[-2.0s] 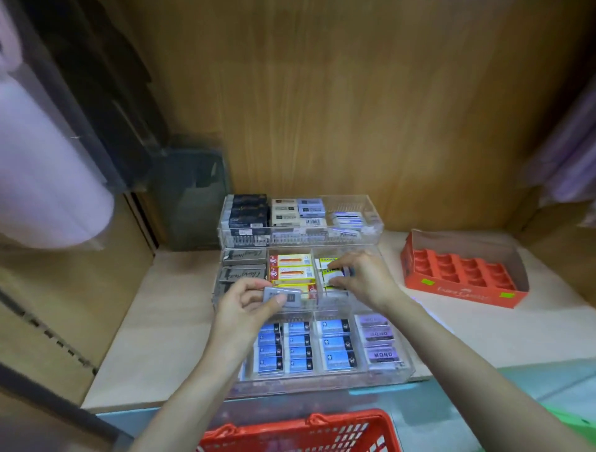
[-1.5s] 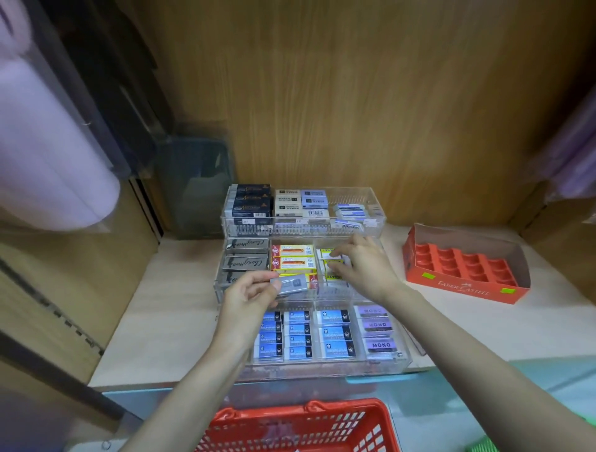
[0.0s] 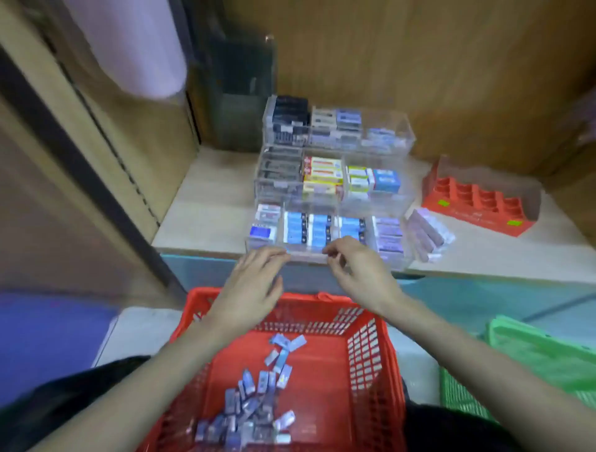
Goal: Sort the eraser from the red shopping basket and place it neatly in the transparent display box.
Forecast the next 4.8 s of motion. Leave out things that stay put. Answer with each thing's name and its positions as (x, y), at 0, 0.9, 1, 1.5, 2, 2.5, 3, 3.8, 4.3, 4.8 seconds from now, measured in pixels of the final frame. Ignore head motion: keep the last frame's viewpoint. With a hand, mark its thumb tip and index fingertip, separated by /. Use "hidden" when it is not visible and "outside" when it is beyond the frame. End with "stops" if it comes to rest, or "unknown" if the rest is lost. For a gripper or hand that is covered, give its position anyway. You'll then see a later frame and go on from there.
light blue eraser with white tip and red stripe: (280, 362) (280, 362) (280, 362) (277, 359) (276, 365) (269, 366) (231, 394) (235, 368) (258, 347) (289, 314)
lilac MONO eraser: hidden hidden hidden hidden hidden hidden hidden (273, 373) (293, 371) (336, 297)
purple patterned MONO eraser: hidden hidden hidden hidden hidden (285, 377) (287, 394) (290, 370) (318, 348) (368, 297)
blue eraser with black band: hidden hidden hidden (242, 382) (234, 371) (243, 363) (219, 385) (224, 380) (229, 373) (260, 341)
left hand: (280, 280)/(289, 259) (263, 378)/(243, 366) (261, 381)/(250, 369) (250, 392)/(246, 375) (243, 369)/(239, 364) (261, 351)/(259, 363) (230, 382)/(229, 387) (257, 360)/(251, 365) (288, 336)/(280, 343) (320, 311)/(309, 307)
right hand: (329, 258)/(323, 253) (289, 395)/(300, 384) (287, 386)/(300, 377) (268, 364)/(286, 359) (277, 377)/(284, 365) (270, 386)/(272, 370) (268, 396)/(280, 392) (266, 381)/(278, 370) (288, 354)/(297, 350) (336, 288)/(346, 300)

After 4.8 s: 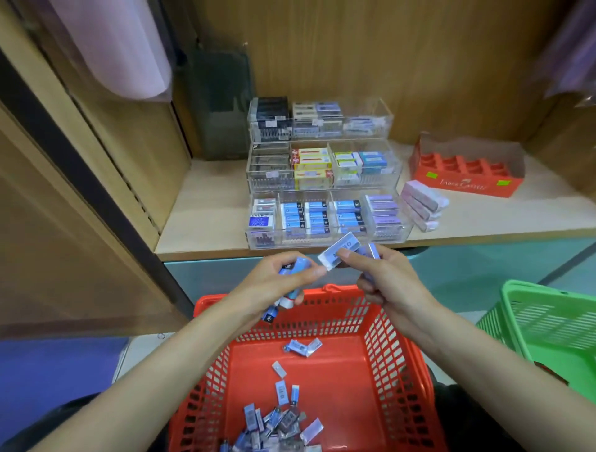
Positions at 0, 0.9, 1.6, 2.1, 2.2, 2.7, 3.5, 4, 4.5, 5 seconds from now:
light blue eraser with white tip and red stripe: (296, 278) (329, 248) (331, 232) (331, 231) (331, 230) (327, 221) (313, 181) (302, 174) (307, 174) (315, 173)
lilac MONO eraser: (339, 251) (365, 227) (388, 211) (385, 207) (385, 207) (385, 207) (385, 207) (385, 207) (385, 207) hidden
purple patterned MONO eraser: (372, 253) hidden hidden (400, 195) (394, 210) (375, 224) (379, 175) (375, 173) stops
blue eraser with black band: (272, 310) (306, 270) (311, 248) (303, 248) (302, 248) (300, 244) (288, 205) (278, 195) (282, 198) (287, 207)
small blue eraser with black band: hidden hidden (303, 263) (294, 263) (293, 263) (294, 261) (285, 223) (276, 213) (279, 215) (284, 221)
left hand: (326, 271)/(316, 273) (354, 235)/(348, 234) (327, 209)/(337, 217) (325, 211)/(328, 216) (323, 212)/(325, 216) (319, 205)/(319, 206) (301, 172)/(302, 170) (291, 167)/(292, 166) (295, 166)/(297, 168) (301, 167)/(305, 169)
right hand: (339, 252)/(350, 260) (370, 239)/(364, 213) (389, 215)/(382, 206) (390, 206)/(387, 186) (384, 219)/(383, 198) (359, 239)/(361, 215) (374, 180)/(377, 173) (376, 169)/(369, 170) (377, 151)/(376, 160) (323, 183)/(325, 172)

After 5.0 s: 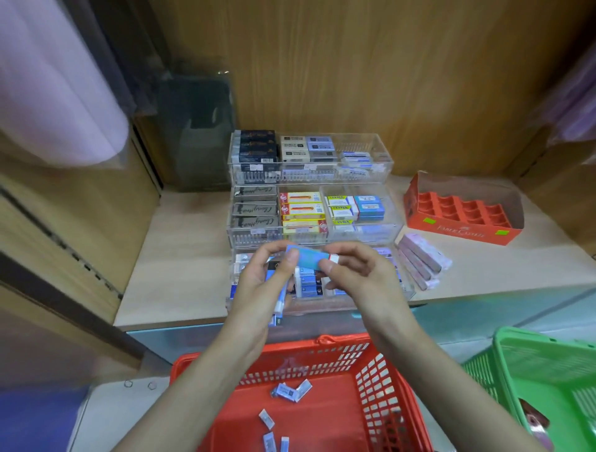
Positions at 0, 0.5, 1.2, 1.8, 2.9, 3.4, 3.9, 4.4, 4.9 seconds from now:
light blue eraser with white tip and red stripe: (312, 258) (331, 278) (340, 272) (346, 268) (366, 197) stops
blue eraser with black band: (278, 300) (286, 315) (290, 285) (294, 285) (302, 265) (334, 278) (349, 276) (340, 275) hidden
small blue eraser with black band: (275, 320) (276, 339) (283, 331) (292, 325) (279, 299) (285, 306) (291, 312) (298, 279) (297, 273)
left hand: (296, 251)/(299, 246) (308, 274)/(315, 280) (324, 276)/(324, 280) (330, 269)/(333, 269) (298, 250)/(296, 240) (326, 281)/(324, 278) (298, 288)/(307, 269) (297, 274)/(297, 259) (295, 271)/(289, 259)
right hand: (320, 263)/(324, 252) (337, 288)/(342, 276) (348, 266)/(343, 261) (340, 275)/(327, 253) (301, 256)/(298, 245) (336, 277)/(349, 264) (354, 285)/(352, 272) (365, 296)/(364, 294) (303, 286)/(302, 266)

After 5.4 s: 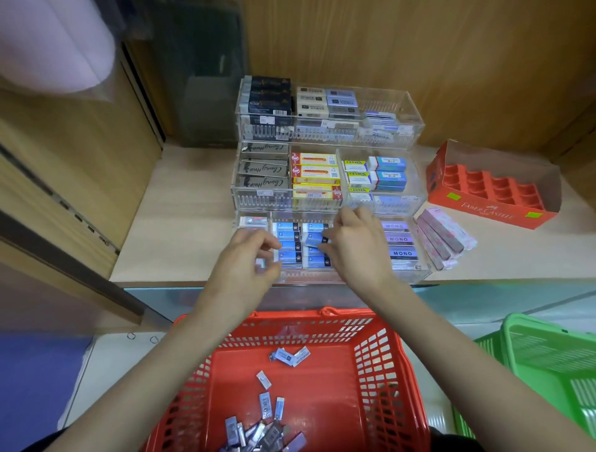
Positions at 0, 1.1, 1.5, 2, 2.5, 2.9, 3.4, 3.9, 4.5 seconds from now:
grey eraser with dark square logo: hidden hidden hidden hidden hidden hidden (295, 379) (312, 358) (354, 323)
large blue eraser with black band: hidden hidden hidden hidden hidden (276, 396) (288, 388) (302, 372) (341, 333)
grey eraser with dark square logo: hidden hidden hidden hidden hidden hidden hidden (283, 381) (304, 346)
small blue eraser with black end: hidden hidden hidden hidden (247, 396) (248, 395) (249, 397) (242, 377) (258, 355)
left hand: (277, 259)/(285, 249) (257, 410)/(263, 383) outside/(224, 429) (263, 403)/(260, 370) (254, 412)/(243, 368) (253, 398)/(249, 384) (255, 398)/(246, 391) (264, 381)/(275, 373) (301, 360)/(300, 337)
right hand: (328, 257)/(334, 251) (319, 417)/(320, 398) outside/(297, 422) (283, 409)/(289, 385) (257, 412)/(269, 368) (275, 401)/(275, 382) (281, 403)/(282, 383) (287, 395)/(288, 372) (315, 344)/(327, 328)

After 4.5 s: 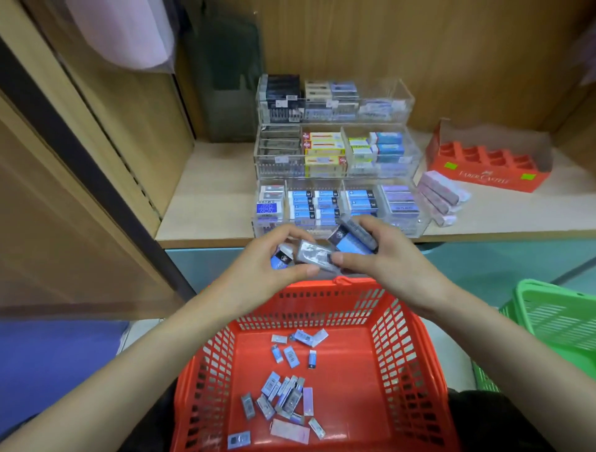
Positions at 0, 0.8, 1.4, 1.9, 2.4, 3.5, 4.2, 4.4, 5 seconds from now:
grey eraser with dark square logo: (359, 233) (358, 206) (362, 200) (360, 192) (297, 133) (318, 85) stops
large blue eraser with black band: (348, 243) (348, 210) (345, 207) (321, 171) (252, 117) (275, 98) (302, 100) (323, 121) (366, 178)
grey eraser with dark square logo: (319, 255) (325, 209) (314, 209) (283, 181) (231, 138) (255, 117) (278, 134) (286, 140) (303, 185)
small blue eraser with black end: (281, 258) (301, 216) (296, 216) (277, 190) (218, 147) (246, 127) (259, 129) (267, 150) (275, 189)
left hand: (317, 268)/(315, 247) (342, 206)/(328, 203) (330, 207)/(321, 201) (305, 177)/(297, 174) (242, 128)/(238, 130) (267, 111)/(262, 111) (283, 105)/(290, 112) (295, 131)/(292, 137) (299, 177)/(297, 177)
right hand: (327, 254)/(337, 240) (345, 213)/(336, 208) (356, 208)/(361, 184) (358, 203)/(362, 180) (297, 142)/(304, 125) (321, 79)/(329, 86) (311, 128)/(306, 112) (331, 146)/(328, 127) (372, 195)/(371, 178)

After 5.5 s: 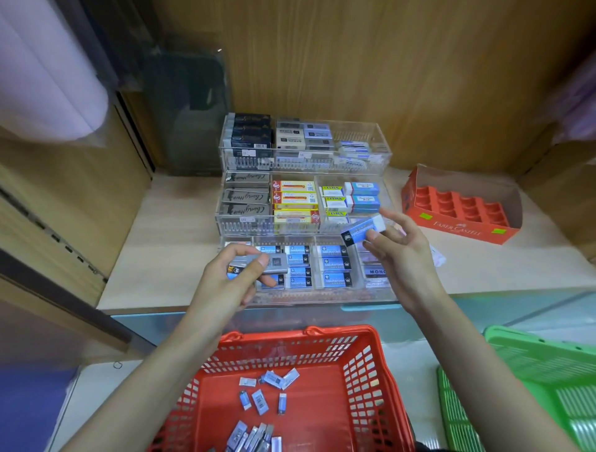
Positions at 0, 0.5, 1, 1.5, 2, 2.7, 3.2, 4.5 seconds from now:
large blue eraser with black band: (363, 230) (334, 263) (331, 263) hidden hidden (335, 273) hidden hidden
grey eraser with dark square logo: (267, 264) (266, 262) (272, 267) (287, 269) (279, 240) (322, 145) (305, 128) (284, 115)
small blue eraser with black end: (234, 271) (231, 270) (238, 272) (251, 277) (237, 257) (251, 192) (250, 181) (281, 215)
left hand: (264, 254)/(262, 253) (262, 254)/(261, 252) (269, 257)/(267, 255) (283, 259)/(280, 259) (267, 244)/(262, 247) (245, 175)/(249, 169) (255, 172)/(252, 169) (259, 212)/(274, 211)
right hand: (366, 235)/(373, 212) (331, 272)/(325, 268) (328, 277)/(334, 267) (297, 267)/(297, 265) (286, 251)/(286, 243) (324, 137)/(323, 138) (299, 123)/(307, 119) (288, 222)/(288, 200)

